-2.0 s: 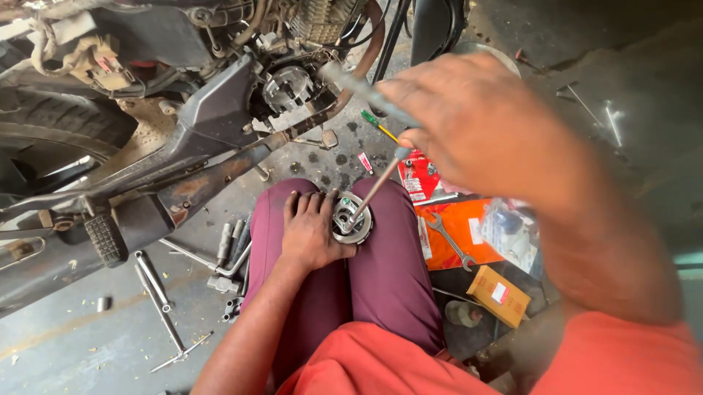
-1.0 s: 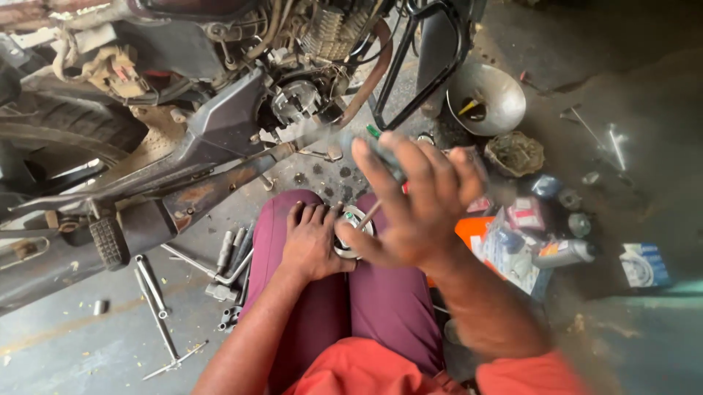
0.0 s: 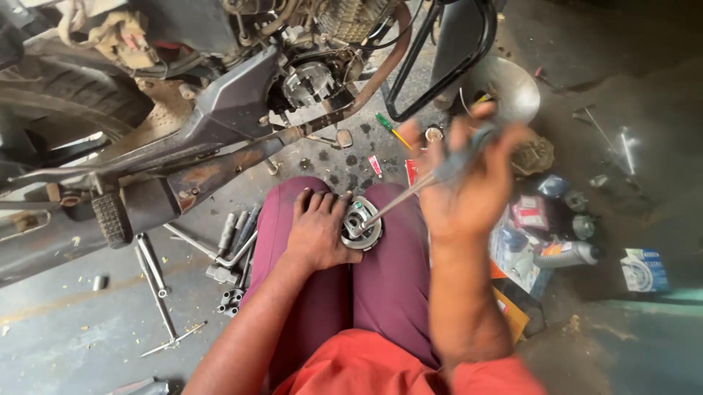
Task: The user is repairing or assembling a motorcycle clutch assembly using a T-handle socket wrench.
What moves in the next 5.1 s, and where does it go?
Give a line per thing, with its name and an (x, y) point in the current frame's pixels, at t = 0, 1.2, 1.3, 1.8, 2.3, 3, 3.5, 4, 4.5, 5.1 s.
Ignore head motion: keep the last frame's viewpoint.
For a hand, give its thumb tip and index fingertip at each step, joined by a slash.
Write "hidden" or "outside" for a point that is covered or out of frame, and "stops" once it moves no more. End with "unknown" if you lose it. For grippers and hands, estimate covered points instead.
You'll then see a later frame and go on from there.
T-handle socket wrench with blue-grey crossbar: (434, 176) (443, 169) (480, 172) (453, 155) (439, 140) (410, 143) (417, 135) (445, 169) (439, 159) (420, 147)
right hand: (412, 205)/(397, 196) (493, 136)/(450, 154) (539, 134)/(511, 143) (502, 129)/(476, 140) (481, 126)/(467, 108) (456, 113)/(417, 126) (442, 124)/(435, 106) (546, 135)/(461, 163) (516, 128)/(456, 156) (469, 98)/(450, 111)

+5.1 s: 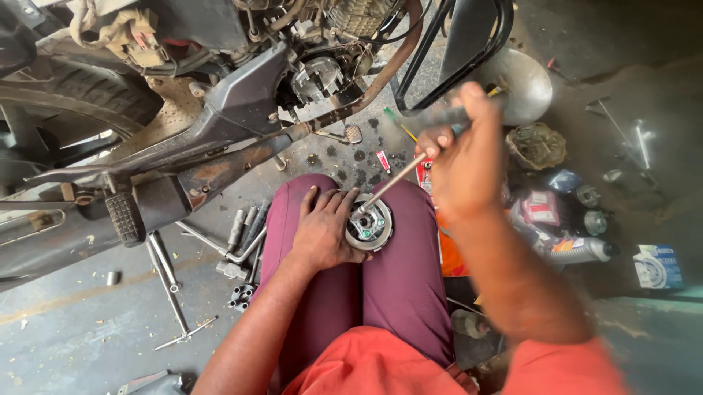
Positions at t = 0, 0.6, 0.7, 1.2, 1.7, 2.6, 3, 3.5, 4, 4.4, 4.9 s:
T-handle socket wrench with blue-grey crossbar: (431, 149) (423, 165) (434, 153) (402, 140) (431, 146) (402, 167) (417, 195) (430, 217) (481, 212) (474, 202) (458, 180)
round metal clutch assembly: (366, 222) (364, 222) (365, 221) (363, 221) (364, 219) (364, 242) (370, 255) (374, 251) (363, 231) stops
left hand: (367, 261)/(351, 188) (364, 262)/(350, 186) (364, 260)/(351, 185) (365, 258)/(348, 186) (366, 258)/(348, 182) (381, 207)/(377, 195) (375, 233)/(386, 219) (380, 244)/(381, 215) (359, 268)/(355, 202) stops
right hand: (483, 99)/(463, 112) (373, 222)/(353, 208) (379, 207)/(357, 187) (386, 155)/(362, 155) (417, 145)/(396, 116) (414, 176)/(421, 142) (450, 159)/(426, 179) (455, 219)/(445, 191) (520, 212)/(529, 179) (499, 198)/(508, 170) (467, 154)/(500, 146)

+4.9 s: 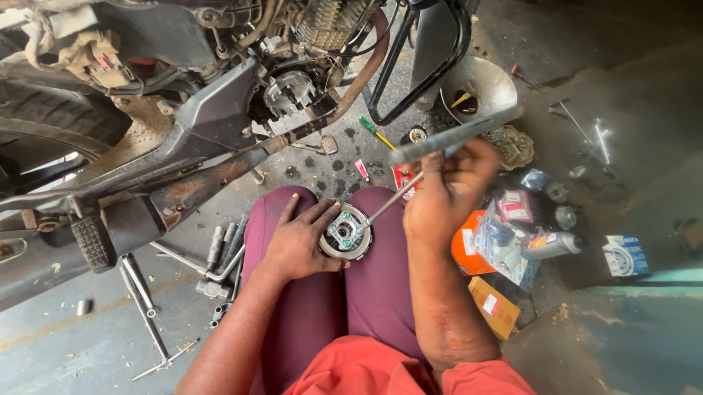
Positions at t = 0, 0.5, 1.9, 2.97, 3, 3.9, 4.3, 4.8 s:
T-handle socket wrench with blue-grey crossbar: (425, 172) (423, 192) (428, 167) (457, 237) (458, 239) (458, 207) (385, 186) (428, 172)
round metal clutch assembly: (345, 230) (342, 231) (346, 229) (334, 245) (334, 245) (334, 245) (331, 227) (337, 217)
left hand: (345, 270)/(336, 204) (344, 269)/(335, 204) (349, 268)/(337, 202) (340, 119)/(298, 89) (340, 119)/(298, 88) (331, 126)/(315, 105) (331, 213)/(337, 194) (336, 255)/(338, 189)
right hand: (430, 146)/(460, 137) (489, 208)/(443, 175) (486, 137)/(465, 106) (595, 225)/(512, 240) (597, 226)/(514, 241) (546, 176)/(526, 167) (413, 190)/(380, 140) (409, 174)/(389, 156)

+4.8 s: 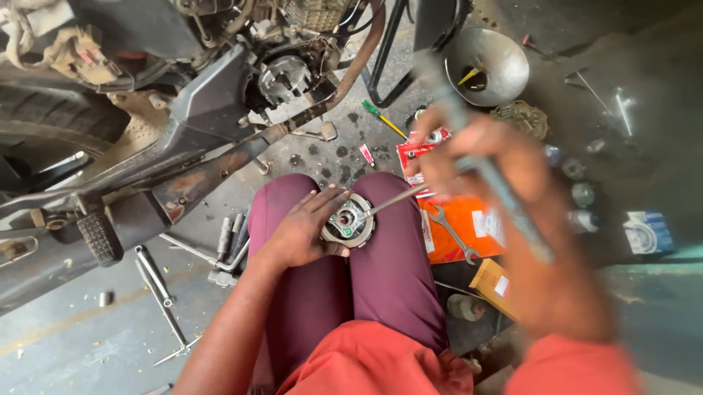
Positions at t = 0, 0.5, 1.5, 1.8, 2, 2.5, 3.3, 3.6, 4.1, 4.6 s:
T-handle socket wrench with blue-grey crossbar: (439, 179) (418, 202) (377, 203) (339, 198) (368, 186) (417, 202) (413, 181) (401, 227) (406, 212) (411, 197)
left hand: (347, 257)/(347, 190) (334, 238)/(331, 212) (330, 227)/(337, 209) (332, 227)/(338, 209) (331, 229)/(335, 211) (341, 248)/(343, 199) (345, 244)/(343, 191) (348, 244)/(342, 191) (344, 245)/(343, 192) (344, 240)/(340, 186)
right hand: (420, 181)/(398, 163) (505, 180)/(461, 145) (398, 178)/(362, 160) (352, 222)/(313, 226) (418, 175)/(380, 123) (479, 203)/(444, 162) (429, 150)/(400, 130) (413, 212)/(393, 169) (382, 270)/(380, 254) (401, 145)/(380, 132)

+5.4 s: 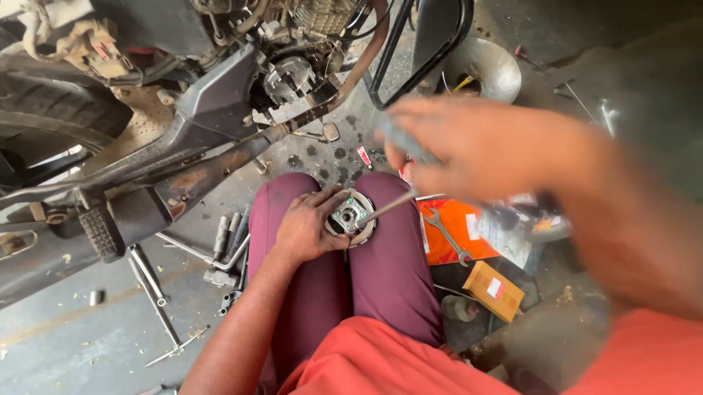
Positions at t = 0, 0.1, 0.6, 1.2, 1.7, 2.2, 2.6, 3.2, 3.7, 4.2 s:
T-handle socket wrench with blue-grey crossbar: (415, 191) (386, 209) (420, 175) (407, 177) (428, 204) (450, 177) (434, 180) (373, 161) (399, 158) (459, 148)
right hand: (408, 178)/(393, 170) (416, 203)/(386, 198) (406, 168)/(393, 143) (415, 167)/(395, 151) (522, 164)/(456, 141) (501, 142)/(480, 108) (474, 140)/(453, 117) (388, 146)/(360, 120) (390, 147)/(357, 127) (494, 126)/(495, 101)

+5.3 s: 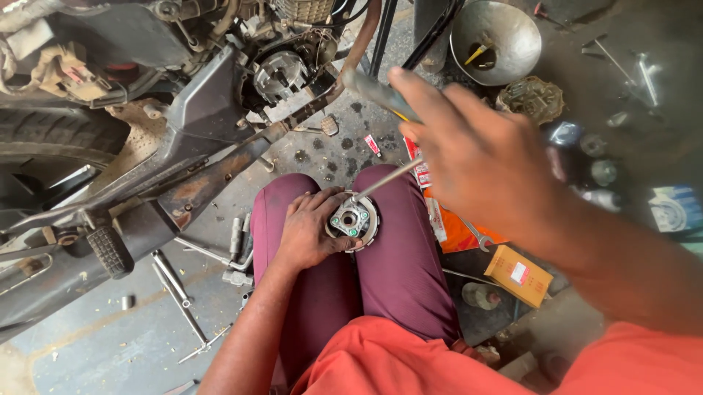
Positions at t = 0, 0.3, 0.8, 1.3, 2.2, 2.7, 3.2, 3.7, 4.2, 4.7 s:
T-handle socket wrench with blue-grey crossbar: (426, 158) (344, 152) (356, 145) (378, 143) (385, 208) (390, 207) (361, 196) (398, 201) (410, 195) (389, 167)
round metal clutch assembly: (350, 221) (348, 219) (343, 216) (344, 216) (339, 205) stops
left hand: (358, 248)/(344, 193) (351, 199)/(350, 157) (347, 170)/(331, 168) (362, 202)/(367, 185) (346, 228)/(356, 224) (354, 256)/(336, 177) (341, 247)/(344, 177) (337, 251)/(327, 190) (328, 251)/(335, 194) (331, 248)/(335, 193)
right hand: (418, 128)/(390, 74) (333, 118)/(324, 65) (390, 123)/(368, 96) (405, 137)/(380, 125) (401, 219)/(387, 193) (465, 113)/(425, 183) (356, 215)/(340, 192) (399, 203)/(356, 167) (382, 226)/(379, 193) (435, 146)/(415, 126)

